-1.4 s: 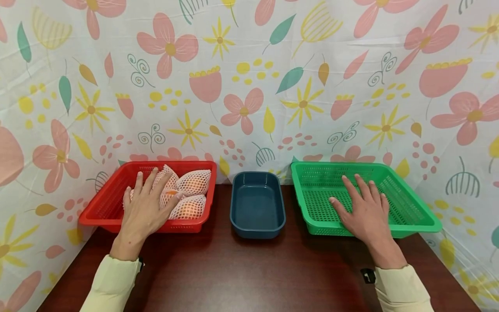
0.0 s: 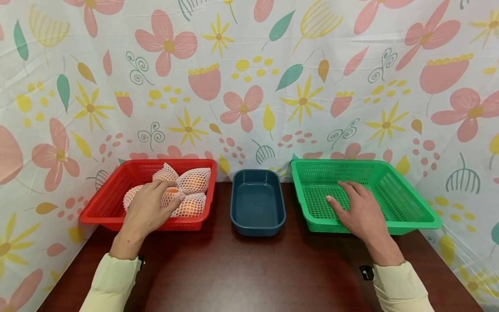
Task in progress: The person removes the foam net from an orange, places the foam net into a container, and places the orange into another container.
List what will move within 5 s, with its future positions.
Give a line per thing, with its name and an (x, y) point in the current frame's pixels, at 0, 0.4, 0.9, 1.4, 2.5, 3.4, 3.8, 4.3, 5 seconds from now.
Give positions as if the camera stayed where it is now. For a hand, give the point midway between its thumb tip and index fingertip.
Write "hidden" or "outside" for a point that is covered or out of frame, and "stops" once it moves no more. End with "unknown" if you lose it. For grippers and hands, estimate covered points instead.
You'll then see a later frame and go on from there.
left hand: (187, 193) (187, 194) (190, 195) (193, 197) (198, 200) (202, 200) stops
right hand: (342, 191) (342, 191) (336, 189) (326, 189) (295, 196) (262, 203) (240, 209) (223, 214) (209, 219)

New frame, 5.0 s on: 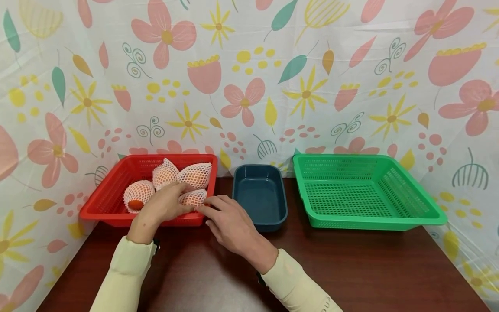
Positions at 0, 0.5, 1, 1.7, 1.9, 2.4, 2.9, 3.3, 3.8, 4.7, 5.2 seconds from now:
orange: (190, 201) (190, 201) (191, 202) (190, 201) (191, 201) (189, 196) (187, 193) (187, 188) (188, 184) (197, 180) (202, 180)
white foam net: (193, 199) (193, 199) (193, 201) (193, 200) (193, 200) (192, 195) (190, 193) (189, 189) (189, 186) (199, 180) (204, 180)
left hand: (202, 198) (202, 201) (203, 202) (205, 201) (205, 201) (201, 195) (201, 191) (200, 186) (200, 180) (208, 177) (215, 178)

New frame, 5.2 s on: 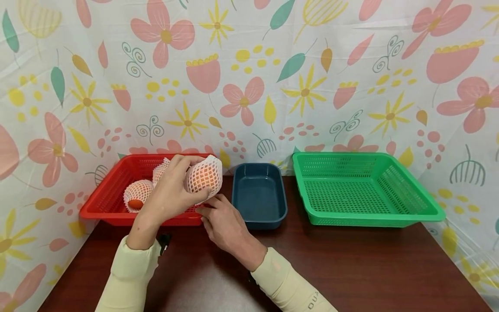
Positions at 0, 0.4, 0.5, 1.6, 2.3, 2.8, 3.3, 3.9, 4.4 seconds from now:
orange: (202, 179) (206, 181) (208, 182) (219, 190) (225, 195) (227, 196) (229, 197) (235, 199) (239, 200)
white foam net: (203, 179) (207, 180) (210, 180) (222, 188) (229, 194) (230, 195) (234, 196) (237, 199) (238, 200)
left hand: (214, 177) (219, 178) (221, 179) (230, 188) (237, 195) (240, 196) (242, 197) (246, 200) (246, 201)
right hand: (207, 214) (213, 213) (215, 214) (246, 205) (268, 192) (264, 197) (262, 199) (257, 203) (254, 205)

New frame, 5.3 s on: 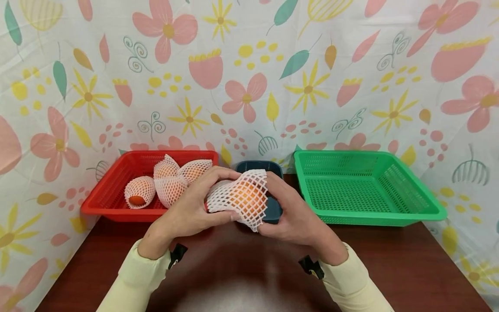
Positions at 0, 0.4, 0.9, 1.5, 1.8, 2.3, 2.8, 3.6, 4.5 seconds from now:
orange: (247, 198) (251, 197) (258, 194) (264, 192) (269, 189) (279, 184) (287, 179) (298, 170) (299, 167)
white foam net: (241, 198) (243, 197) (247, 193) (248, 192) (247, 190) (245, 188) (244, 186) (248, 187) (261, 202)
left hand: (247, 197) (247, 196) (245, 194) (242, 194) (240, 191) (238, 189) (237, 186) (243, 187) (256, 201)
right hand: (258, 202) (261, 200) (265, 198) (271, 195) (274, 192) (283, 186) (292, 180) (303, 170) (306, 165)

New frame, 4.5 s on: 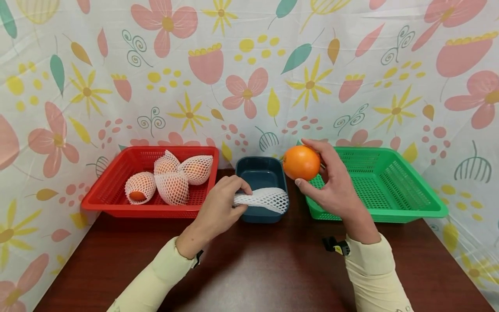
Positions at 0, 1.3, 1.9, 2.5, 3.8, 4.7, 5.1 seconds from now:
orange: (301, 164) (310, 158) (317, 150) (322, 145) (312, 159) (313, 169) (313, 171)
white foam net: (262, 199) (262, 205) (262, 206) (264, 205) (265, 208) stops
left hand: (256, 198) (259, 205) (259, 204) (262, 203) (266, 213) stops
right hand: (308, 162) (319, 155) (325, 145) (328, 142) (319, 157) (321, 168) (321, 169)

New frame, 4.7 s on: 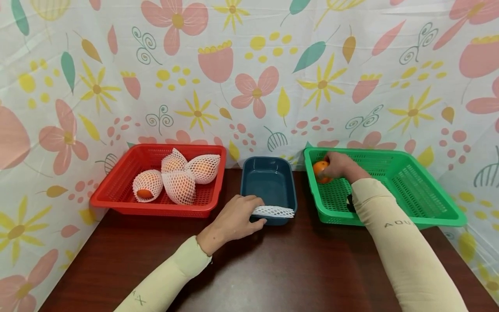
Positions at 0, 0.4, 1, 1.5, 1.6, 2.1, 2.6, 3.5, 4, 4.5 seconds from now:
white foam net: (272, 211) (272, 211) (272, 211) (270, 207) (271, 207) (269, 205) (268, 206) stops
left hand: (274, 216) (274, 215) (274, 215) (273, 210) (273, 209) (273, 205) (273, 202) (271, 198) (263, 193) (258, 189)
right hand: (331, 170) (330, 171) (330, 172) (330, 171) (330, 170) (327, 154) (329, 153) (317, 156) (306, 165) (297, 170)

